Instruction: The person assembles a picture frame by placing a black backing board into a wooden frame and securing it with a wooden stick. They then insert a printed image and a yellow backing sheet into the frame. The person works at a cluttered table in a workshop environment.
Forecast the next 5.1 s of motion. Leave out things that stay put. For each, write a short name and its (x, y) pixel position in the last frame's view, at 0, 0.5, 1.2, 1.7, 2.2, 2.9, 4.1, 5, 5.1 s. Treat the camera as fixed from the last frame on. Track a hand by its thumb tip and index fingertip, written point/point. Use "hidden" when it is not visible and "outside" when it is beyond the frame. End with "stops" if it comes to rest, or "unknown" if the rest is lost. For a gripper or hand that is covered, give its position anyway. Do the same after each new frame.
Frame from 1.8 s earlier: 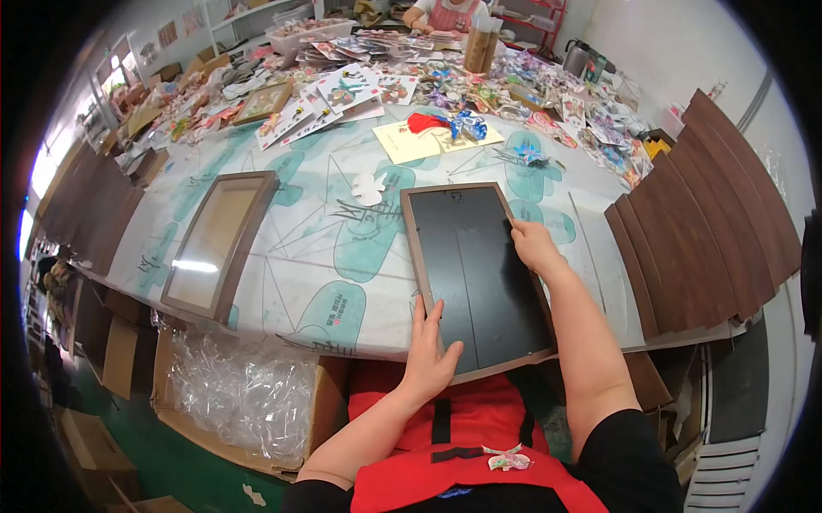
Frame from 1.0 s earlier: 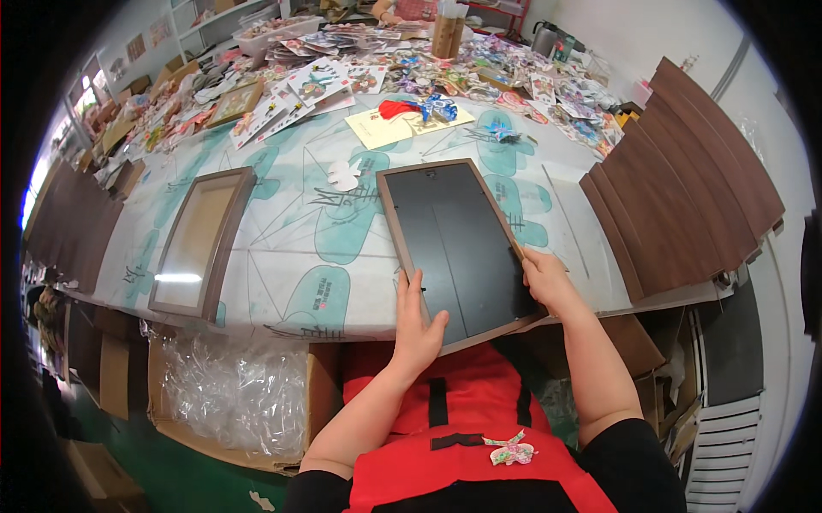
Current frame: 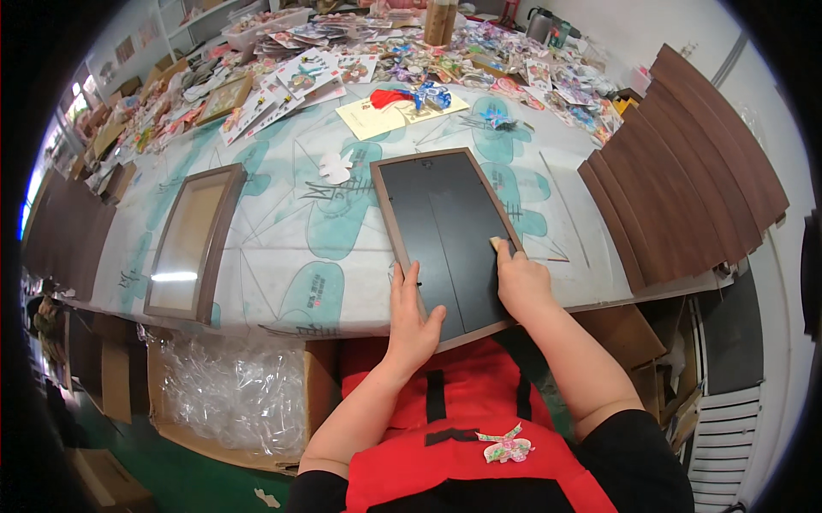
brown wooden frame with kite artwork: (450, 246) (443, 238) (437, 237) (435, 242) (432, 251) (513, 195) (497, 112) (476, 147) (478, 153)
flat wooden stick: (500, 246) (516, 309) (514, 286) (561, 258) stops
left hand: (438, 310)/(413, 263) (488, 316)/(496, 287) (480, 306)/(486, 275) (399, 277)/(383, 247) (405, 297)/(389, 273) (415, 247)/(408, 231) (568, 322)/(605, 264) (541, 248)/(562, 171) (514, 173)/(508, 93)
right hand: (511, 270)/(508, 243) (521, 310)/(527, 306) (520, 281)/(522, 282) (509, 274)/(511, 237) (497, 298)/(510, 260) (610, 297)/(591, 258) (585, 287)/(571, 244) (573, 316)/(568, 253) (574, 320)/(570, 256)

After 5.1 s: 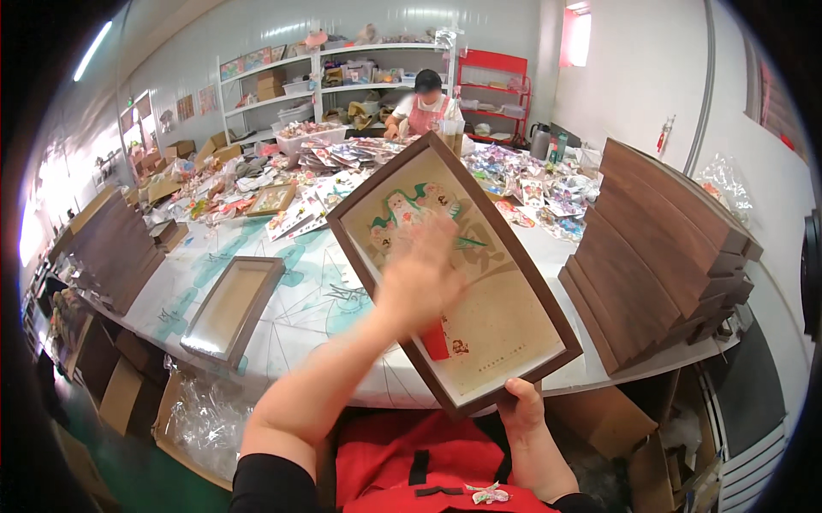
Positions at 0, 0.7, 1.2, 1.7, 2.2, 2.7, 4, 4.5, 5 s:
brown wooden frame with kite artwork: (456, 269) (470, 254) (678, 136) (672, 165) (631, 159) stops
empty brown wooden frame with black back: (234, 309) (234, 309) (235, 306) (226, 312) (229, 331) (238, 303) (385, 338) (393, 353) (391, 347)
thin metal rod: (534, 306) (534, 306) (534, 306) (534, 306) (534, 306) (534, 306) (570, 302) (533, 299) (472, 335)
clear plastic wrap: (234, 309) (234, 309) (235, 306) (226, 312) (229, 331) (238, 303) (385, 345) (394, 359) (392, 352)
left hand: (457, 278)/(448, 225) (507, 354)/(516, 309) (236, 350)/(223, 331) (245, 374)/(233, 352) (209, 374)/(193, 379) (219, 334)/(198, 332) (346, 405)/(322, 397) (331, 383)/(332, 383) (396, 424)/(375, 392)
right hand: (511, 384)/(515, 340) (528, 360)/(529, 323) (758, 203)/(744, 196) (754, 180)/(749, 184) unknown

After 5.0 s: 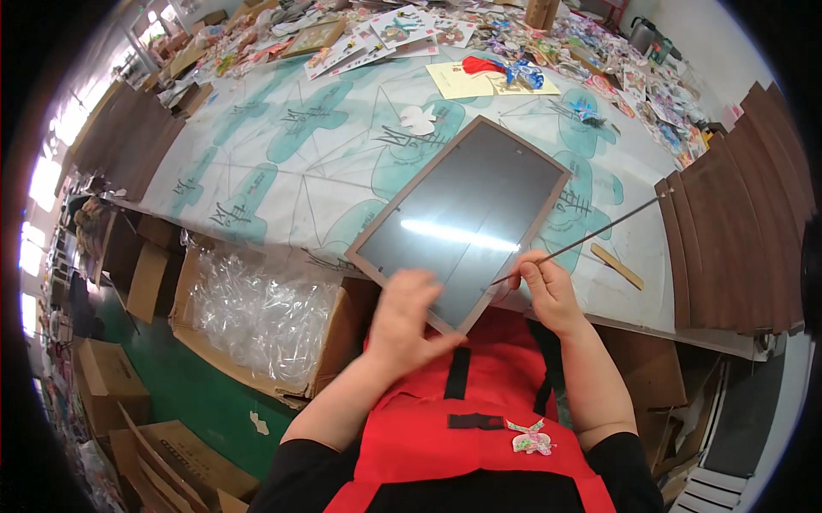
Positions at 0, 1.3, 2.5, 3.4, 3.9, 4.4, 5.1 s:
empty brown wooden frame with black back: (462, 221) (471, 214) (468, 210) (470, 225) (456, 224) (457, 231) (588, 220)
thin metal rod: (584, 239) (632, 175) (647, 217) stops
clear plastic wrap: (462, 228) (491, 212) (516, 207) (409, 223) (407, 280) (342, 266) (566, 205)
left hand: (448, 326)/(431, 283) (462, 318)/(465, 293) (486, 217)/(475, 217) (421, 261)/(425, 227) (475, 349)/(449, 343) (325, 317)/(321, 315) (550, 340)/(553, 326)
right hand: (525, 265)/(514, 272) (621, 199)/(620, 206) (527, 241)/(513, 218) (529, 241)/(515, 221) (515, 239)/(513, 220) (517, 242)/(516, 221) (546, 358)/(582, 287)

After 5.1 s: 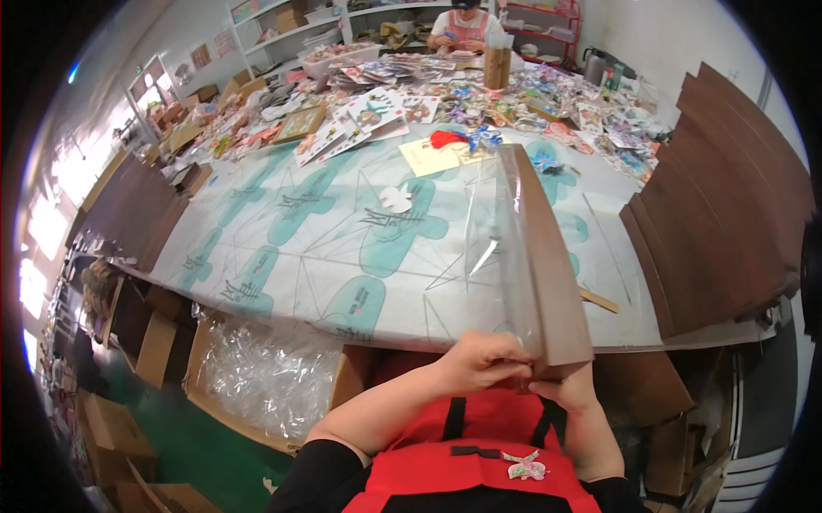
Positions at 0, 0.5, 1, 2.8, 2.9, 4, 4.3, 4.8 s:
empty brown wooden frame with black back: (539, 263) (560, 280) (539, 305) (454, 268) (447, 270) (462, 261) stops
flat wooden stick: (596, 299) hidden hidden (571, 286) (547, 290) (422, 266) (423, 278) (424, 300)
clear plastic wrap: (491, 256) (522, 260) (348, 264) (246, 337) stops
left hand: (521, 371)/(522, 359) (462, 297)/(462, 296) (258, 260)/(259, 261) (422, 354)/(436, 340) (400, 353)/(411, 340) (403, 303)/(395, 279) (402, 301)/(395, 277) (414, 330)/(411, 295)
right hand: (523, 388)/(546, 322) (568, 363)/(591, 340) (666, 347)/(644, 312) (575, 290)/(575, 283) (553, 296)/(553, 290) (438, 274)/(438, 270) (429, 276)/(425, 272) (438, 302)/(429, 296)

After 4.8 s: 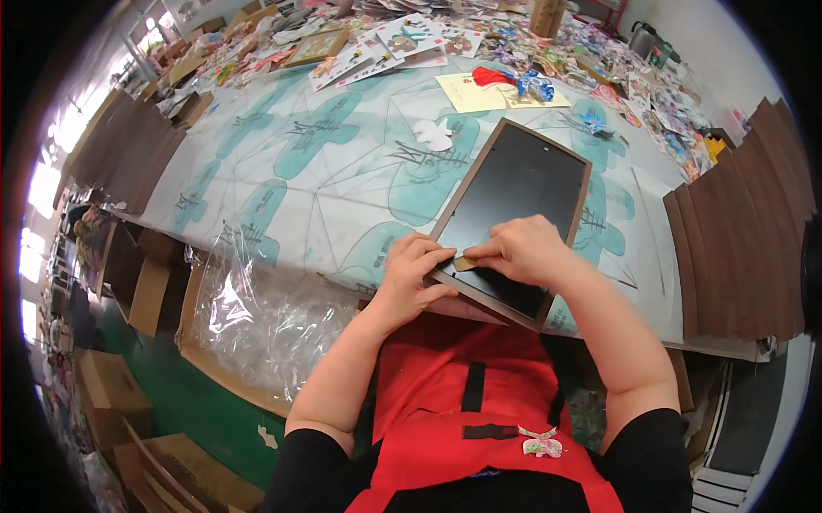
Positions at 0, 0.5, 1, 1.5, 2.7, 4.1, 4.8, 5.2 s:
empty brown wooden frame with black back: (516, 218) (518, 220) (517, 221) (492, 234) stops
flat wooden stick: (473, 262) (469, 267) (555, 218) (524, 268) (496, 271) (518, 253) (492, 287) (475, 286)
left hand: (452, 293)/(454, 252) (454, 292)/(455, 260) (453, 276)/(449, 273) (466, 317)/(455, 279) (455, 315)/(445, 286) (492, 313)/(488, 290) (437, 290)/(436, 276) (453, 318)/(444, 279)
right hand: (484, 264)/(473, 255) (479, 266)/(469, 263) (557, 230)/(559, 219) (505, 272)/(516, 272) (469, 283)/(484, 281) (524, 238)/(516, 227) (501, 292)/(502, 286) (484, 282)/(495, 284)

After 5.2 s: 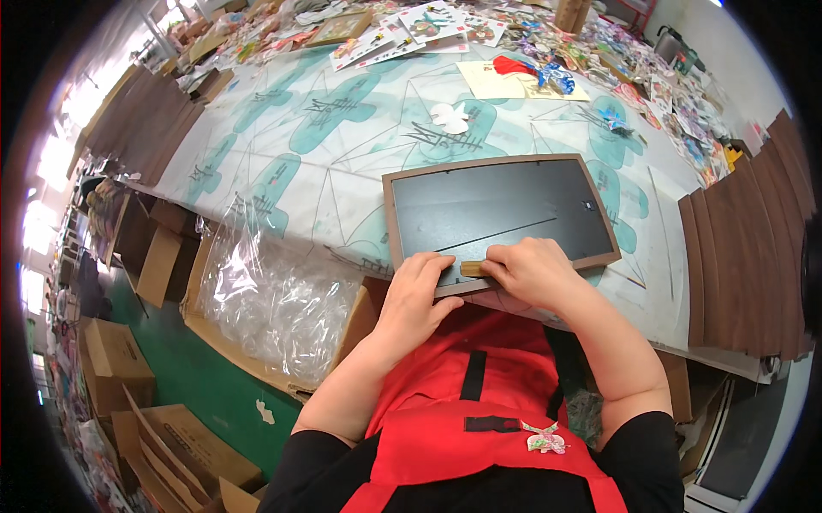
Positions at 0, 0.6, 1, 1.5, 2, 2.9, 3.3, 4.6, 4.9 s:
flat wooden stick: (480, 269) (469, 271) (476, 273) (472, 269) (511, 224) (486, 225) (470, 222) (473, 271) (471, 271)
right hand: (489, 265)/(501, 269) (475, 270)/(491, 268) (485, 271)/(499, 271) (479, 267)/(491, 264) (515, 213)/(506, 208) (468, 235)/(468, 242) (456, 235)/(460, 244) (483, 269)/(498, 269) (482, 273)/(495, 269)

